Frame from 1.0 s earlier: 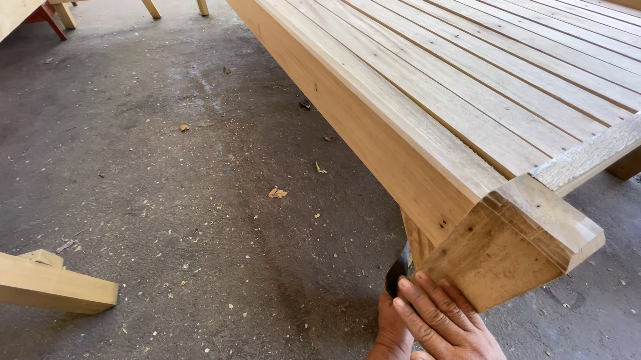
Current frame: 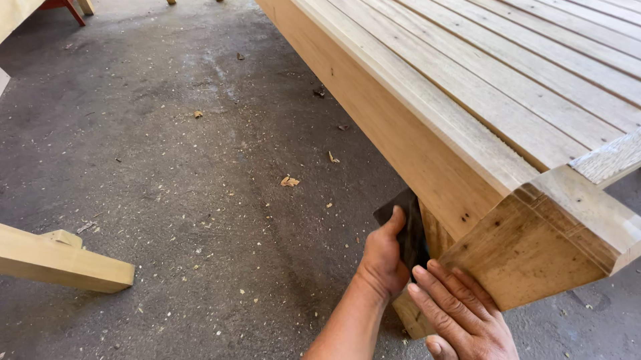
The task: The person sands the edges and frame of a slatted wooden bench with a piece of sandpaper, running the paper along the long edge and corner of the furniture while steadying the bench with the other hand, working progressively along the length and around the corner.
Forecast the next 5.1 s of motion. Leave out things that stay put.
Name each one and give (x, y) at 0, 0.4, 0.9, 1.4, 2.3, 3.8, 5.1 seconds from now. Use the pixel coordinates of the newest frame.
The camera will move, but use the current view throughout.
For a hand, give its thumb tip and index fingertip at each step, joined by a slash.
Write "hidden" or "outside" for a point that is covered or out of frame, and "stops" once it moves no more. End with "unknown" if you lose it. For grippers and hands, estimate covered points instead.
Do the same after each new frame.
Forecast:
dark folded sandpaper sheet: (409, 225) (410, 265) (417, 263) (418, 260) (406, 269) (409, 269) (427, 260)
left hand: (403, 220)/(436, 226) (416, 266)/(429, 271) (420, 262)/(431, 273) (430, 260)/(442, 272) (402, 268)/(420, 274) (409, 261)/(418, 276) (445, 267)/(439, 237)
right hand: (423, 336)/(415, 284) (413, 333)/(411, 279) (412, 341)/(408, 293) (423, 330)/(409, 300) (424, 339)/(420, 293) (450, 322)/(432, 294) (570, 297)/(506, 244)

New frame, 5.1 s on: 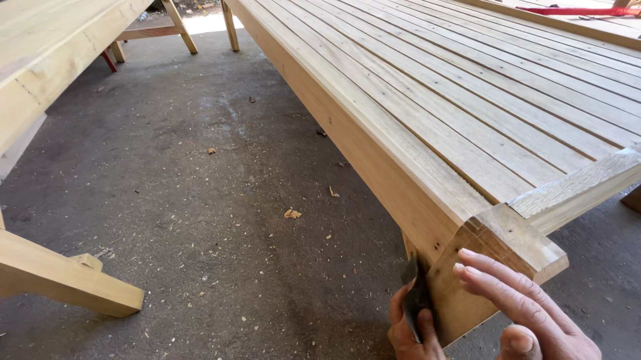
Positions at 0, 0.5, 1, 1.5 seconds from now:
dark folded sandpaper sheet: (415, 291) (417, 273) (438, 190) (424, 219)
left hand: (430, 297)/(426, 270) (427, 282)/(427, 263) (441, 239)/(439, 225) (426, 256)/(432, 248)
right hand: (512, 316)/(472, 274) (570, 274)/(529, 247) (561, 259)/(524, 240) (538, 268)/(505, 239)

